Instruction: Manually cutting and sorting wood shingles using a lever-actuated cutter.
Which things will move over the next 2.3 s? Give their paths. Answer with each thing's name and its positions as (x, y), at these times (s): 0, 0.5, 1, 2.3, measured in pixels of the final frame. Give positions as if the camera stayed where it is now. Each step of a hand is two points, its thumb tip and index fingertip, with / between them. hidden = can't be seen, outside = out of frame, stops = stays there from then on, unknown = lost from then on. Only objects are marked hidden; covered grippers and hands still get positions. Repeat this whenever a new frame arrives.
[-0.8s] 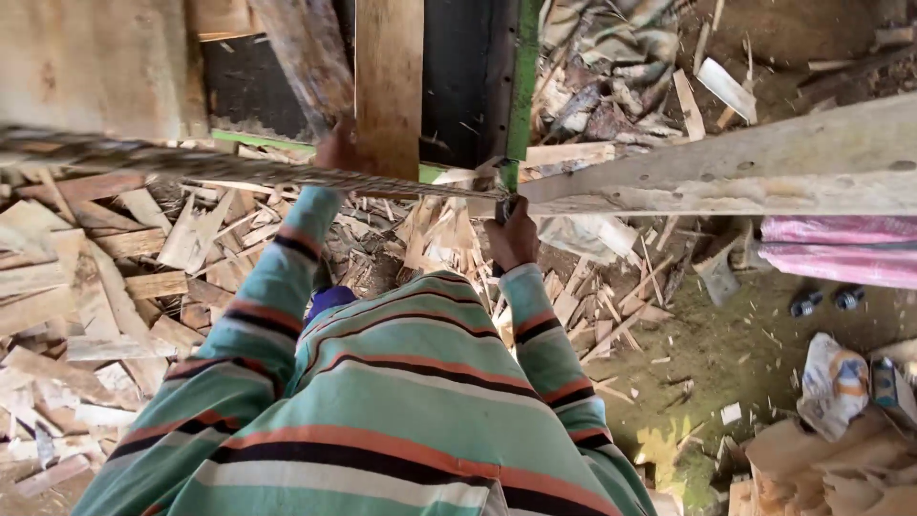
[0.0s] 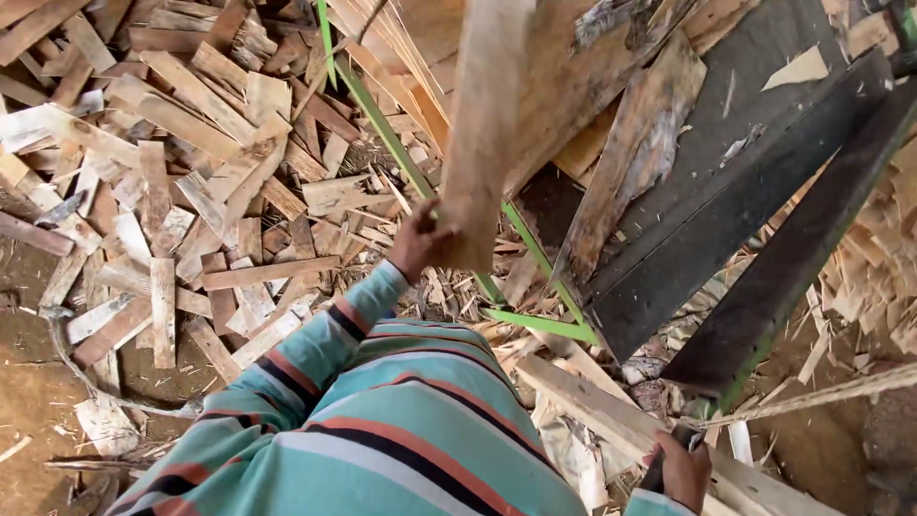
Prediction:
light flat wood shingle: (484, 126) outside hidden hidden
rough bark-covered wood slab: (633, 148) (633, 148) (633, 148) (655, 287)
green cutter lever with dark blade: (795, 251) (780, 236) (766, 320) (778, 386)
left hand: (452, 224)/(441, 196) (407, 35)/(402, 8) (548, 285)/(532, 279) (572, 343)/(575, 339)
right hand: (657, 432)/(666, 437) (636, 408)/(649, 414) (651, 428)/(663, 439) (686, 445)/(698, 443)

